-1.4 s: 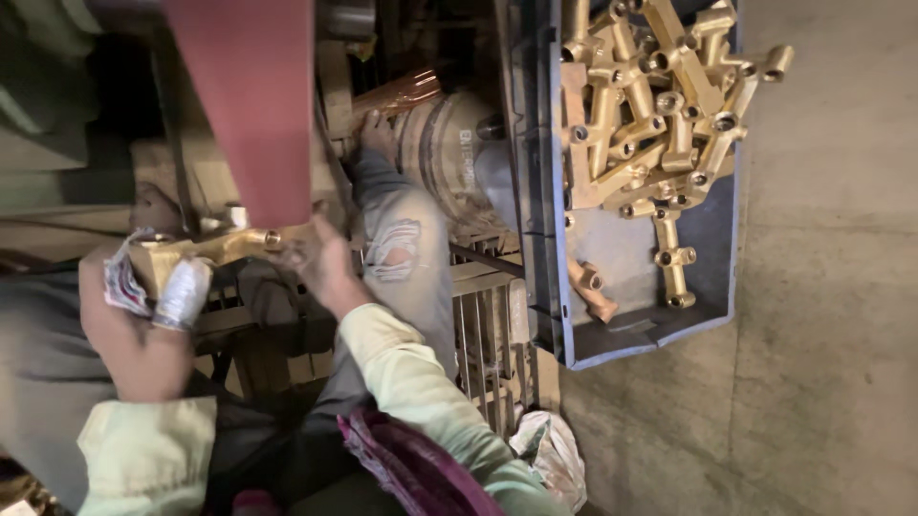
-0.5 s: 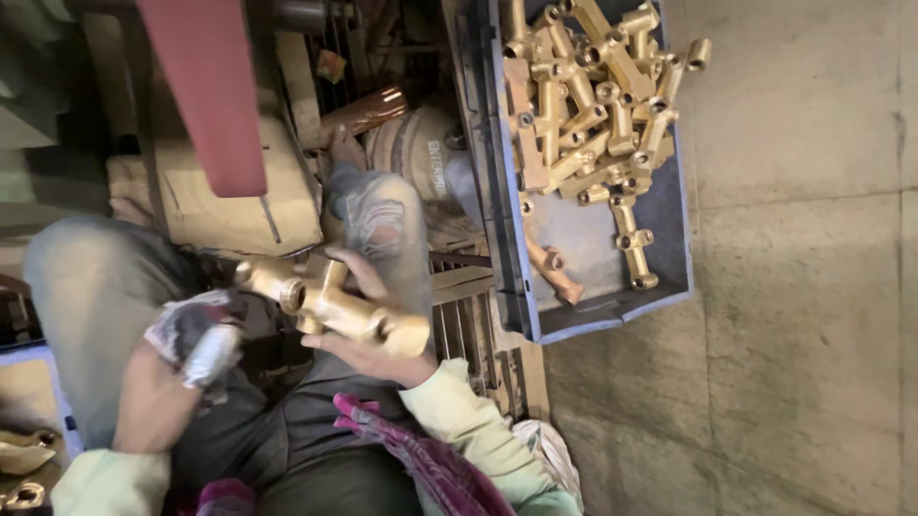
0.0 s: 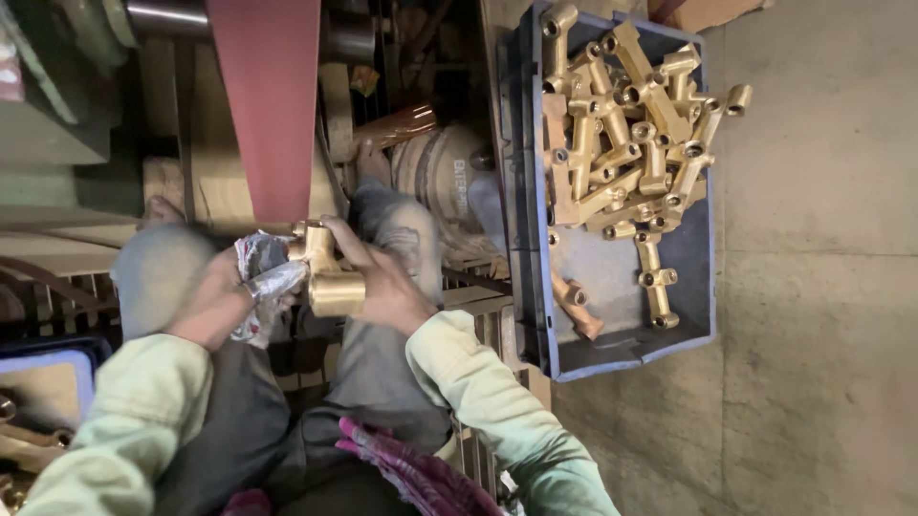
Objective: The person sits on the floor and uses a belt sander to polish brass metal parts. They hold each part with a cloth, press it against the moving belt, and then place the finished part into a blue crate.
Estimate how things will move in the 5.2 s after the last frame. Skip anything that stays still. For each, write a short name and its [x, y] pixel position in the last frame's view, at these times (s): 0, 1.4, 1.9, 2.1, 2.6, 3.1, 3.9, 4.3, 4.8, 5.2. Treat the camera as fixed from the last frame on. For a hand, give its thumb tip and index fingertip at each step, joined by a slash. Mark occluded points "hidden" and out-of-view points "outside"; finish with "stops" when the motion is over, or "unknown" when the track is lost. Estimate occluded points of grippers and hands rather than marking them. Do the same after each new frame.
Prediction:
brass faucet body: [324, 264] [317, 233] [315, 245] [318, 240] [325, 340] [335, 345] [325, 229] [319, 225] [319, 240] [327, 252]
crumpled silvery cloth: [265, 281] [269, 267] [269, 265] [269, 262] [274, 357] [275, 339] [273, 260] [269, 266] [270, 266] [275, 271]
left hand: [287, 275]/[294, 253] [286, 252]/[286, 233] [284, 249]/[288, 228] [285, 245]/[288, 228] [300, 367]/[286, 321] [295, 345]/[294, 309] [294, 245]/[293, 234] [290, 248]/[290, 233] [286, 249]/[290, 232] [292, 260]/[297, 248]
right hand: [328, 292]/[329, 213] [315, 230]/[312, 232] [314, 202]/[320, 246] [319, 186]/[305, 217] [336, 301]/[326, 304] [337, 342]/[337, 284] [311, 266]/[316, 221] [314, 255]/[318, 206] [318, 213]/[323, 224] [327, 208]/[324, 217]

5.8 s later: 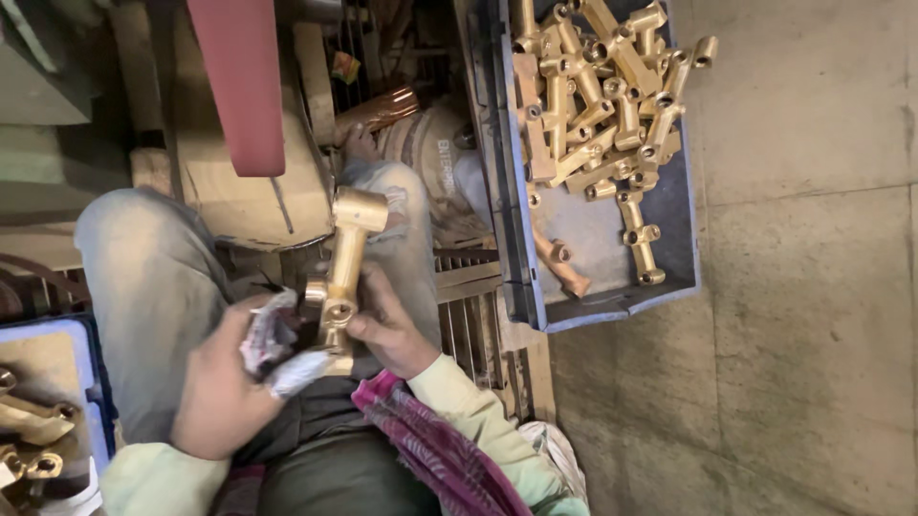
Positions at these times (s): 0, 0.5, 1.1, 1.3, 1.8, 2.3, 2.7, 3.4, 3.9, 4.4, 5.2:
brass faucet body: [341, 284] [329, 277] [303, 193] [304, 194] [298, 201] [293, 217] [345, 276] [312, 260] [304, 202] [304, 202] [305, 176]
crumpled silvery cloth: [280, 347] [265, 321] [252, 226] [252, 223] [250, 218] [248, 233] [278, 315] [262, 281] [254, 234] [252, 222] [252, 226]
left hand: [314, 357]/[277, 302] [289, 331]/[283, 286] [274, 218]/[273, 204] [276, 209]/[273, 200] [272, 201]/[271, 199] [263, 204]/[270, 204] [309, 329]/[294, 283] [272, 267]/[281, 243] [275, 227]/[276, 213] [273, 206]/[275, 193] [269, 208]/[273, 203]
right hand: [354, 325]/[341, 270] [322, 311]/[336, 276] [301, 207]/[310, 169] [301, 202]/[306, 167] [297, 192]/[306, 166] [292, 180]/[293, 191] [347, 312]/[351, 281] [335, 275]/[318, 232] [329, 212]/[306, 172] [315, 204]/[299, 158] [302, 189]/[304, 188]

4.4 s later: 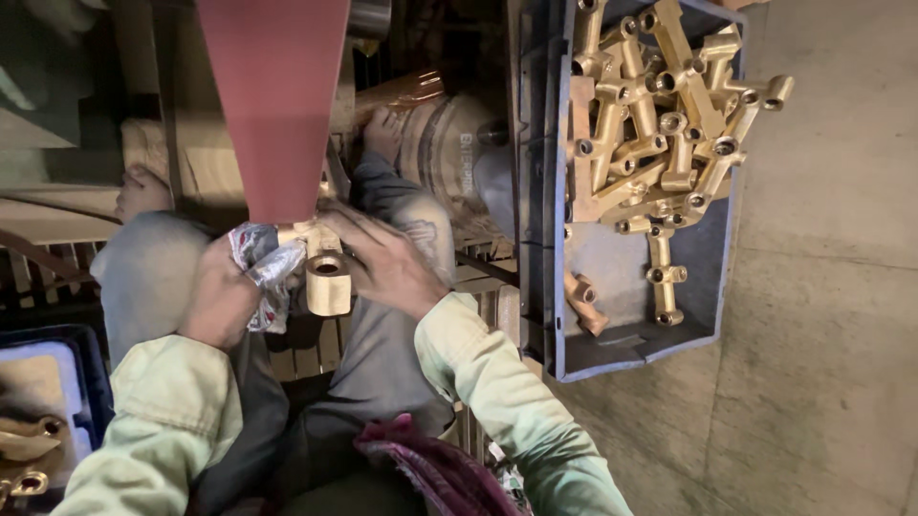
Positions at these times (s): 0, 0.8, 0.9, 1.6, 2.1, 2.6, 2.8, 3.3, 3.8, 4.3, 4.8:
brass faucet body: [324, 251] [326, 216] [323, 213] [316, 223] [316, 224] [325, 334] [350, 431] [331, 379] [322, 348] [317, 258] [311, 236]
crumpled silvery cloth: [267, 269] [266, 270] [266, 271] [267, 269] [263, 264] [245, 334] [285, 402] [246, 434] [205, 389] [197, 266] [204, 251]
left hand: [291, 253]/[293, 235] [285, 251]/[290, 243] [282, 251]/[291, 246] [282, 244]/[293, 243] [280, 243]/[289, 244] [273, 344]/[282, 296] [299, 404]/[323, 361] [278, 467]/[257, 362] [236, 399]/[236, 342] [249, 293]/[214, 228] [257, 262]/[223, 213]
right hand: [336, 254]/[323, 208] [323, 236]/[324, 227] [323, 230]/[317, 216] [318, 202]/[315, 221] [317, 207]/[316, 213] [335, 353]/[338, 298] [354, 430]/[344, 352] [363, 365]/[370, 330] [387, 353]/[386, 307] [385, 277]/[392, 239] [376, 247]/[386, 214]

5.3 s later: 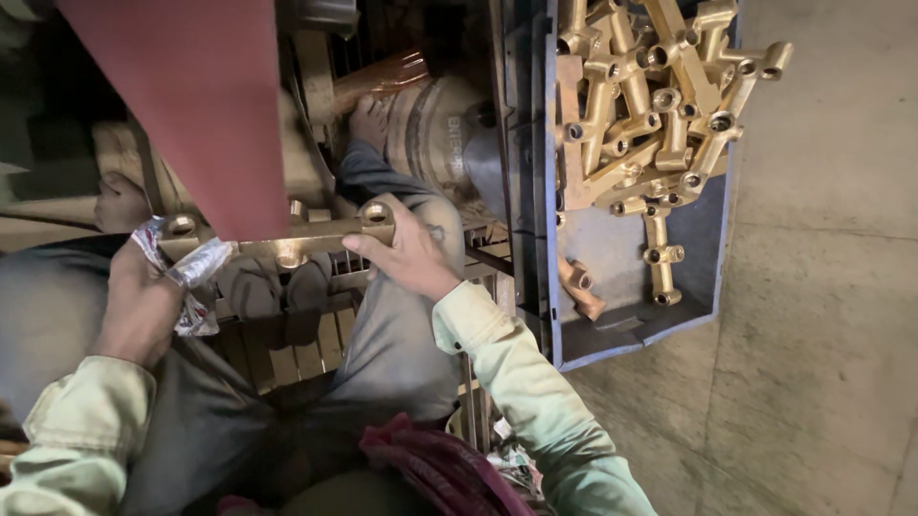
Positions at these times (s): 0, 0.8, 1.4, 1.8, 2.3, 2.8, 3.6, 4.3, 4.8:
brass faucet body: [284, 241] [291, 257] [288, 236] [247, 298] [226, 254] [235, 247] [227, 259] [239, 250] [342, 391]
crumpled silvery cloth: [184, 269] [180, 275] [187, 265] [133, 332] [104, 274] [124, 264] [107, 299] [142, 307] [292, 430]
left hand: [215, 250]/[199, 220] [210, 292]/[190, 229] [218, 247]/[205, 219] [174, 350]/[153, 292] [111, 306]/[125, 228] [145, 281]/[141, 222] [152, 316]/[123, 251] [166, 273]/[167, 260] [308, 439]/[294, 372]
right hand: [350, 242]/[365, 222] [362, 274]/[374, 236] [350, 242]/[373, 216] [329, 300]/[326, 261] [331, 228]/[323, 222] [333, 198]/[323, 208] [328, 219]/[317, 222] [325, 191]/[310, 201] [325, 409]/[355, 345]

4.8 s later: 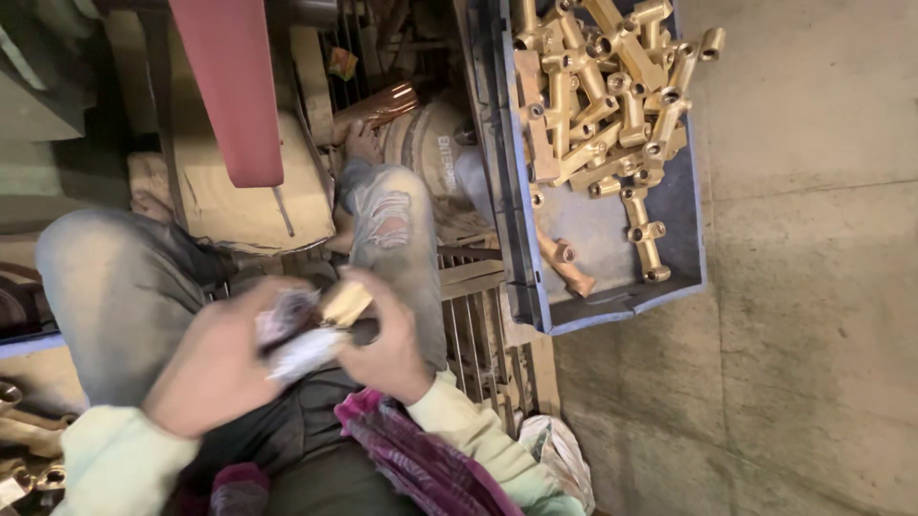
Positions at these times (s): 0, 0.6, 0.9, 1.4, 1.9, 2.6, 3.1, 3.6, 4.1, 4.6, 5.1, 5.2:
brass faucet body: [339, 307] [312, 242] [303, 208] [302, 199] [299, 201] [288, 220] [239, 215] [237, 200] [236, 202] [231, 203] [159, 435] hidden
crumpled silvery cloth: [294, 335] [194, 257] [202, 221] [209, 222] [210, 244] [179, 227] [143, 231] [152, 238] [150, 249] [143, 225] hidden hidden
left hand: [308, 346]/[295, 283] [216, 277]/[209, 211] [228, 231]/[207, 168] [238, 229]/[222, 180] [225, 230]/[236, 209] [222, 241]/[173, 165] [144, 255]/[147, 197] [149, 242]/[148, 188] [164, 231]/[157, 197] [175, 223]/[128, 165] [251, 195]/[258, 175] [302, 159]/[314, 143]
right hand: [324, 327]/[349, 266] [362, 262]/[378, 216] [358, 221]/[369, 187] [350, 213]/[365, 181] [351, 201]/[371, 201] [348, 225]/[367, 187] [302, 231]/[321, 184] [297, 213]/[318, 179] [293, 199]/[321, 182] [307, 222]/[320, 181] [292, 400]/[258, 399] [369, 343]/[365, 322]

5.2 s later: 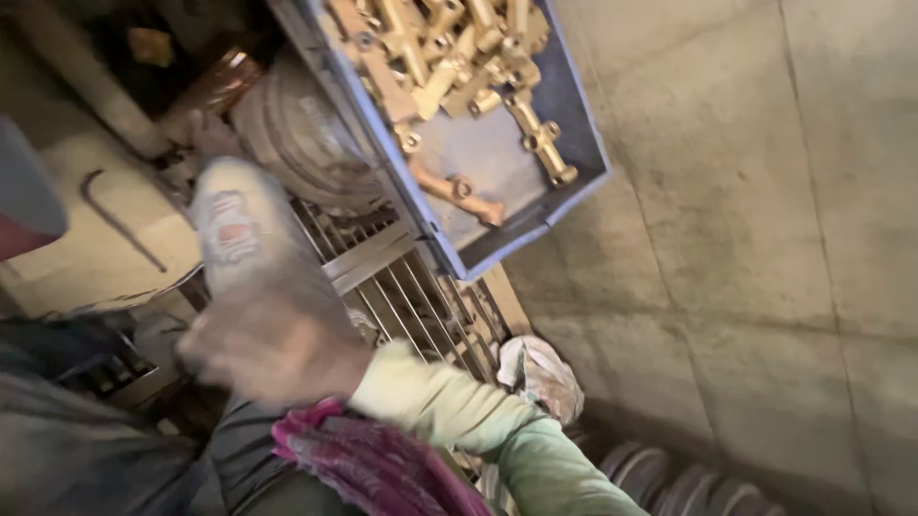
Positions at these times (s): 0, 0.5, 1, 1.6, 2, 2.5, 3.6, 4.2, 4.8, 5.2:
brass faucet body: [539, 139] [537, 131] [519, 148] [323, 313] [168, 422] [172, 326] [157, 235] [159, 226] [207, 344] [148, 295]
crumpled silvery cloth: hidden hidden hidden [42, 416] [143, 390] [107, 367] [85, 275] [95, 269] [59, 402] [19, 359]
left hand: [116, 172]/[130, 147] [181, 6]/outside [200, 5]/[245, 8] [116, 176]/[141, 152] [134, 395]/[161, 355] [136, 357]/[116, 309] [100, 243]/[105, 241] [100, 256]/[109, 229] [110, 383]/[80, 366] [38, 340]/[25, 310]
right hand: [228, 364]/[207, 347] [542, 148]/[568, 129] [516, 174]/[525, 174] [316, 387]/[301, 337] [174, 386]/[141, 366] [161, 319]/[144, 290] [114, 182]/[139, 203] [121, 181]/[135, 198] [250, 380]/[195, 320] [250, 254]/[201, 266]

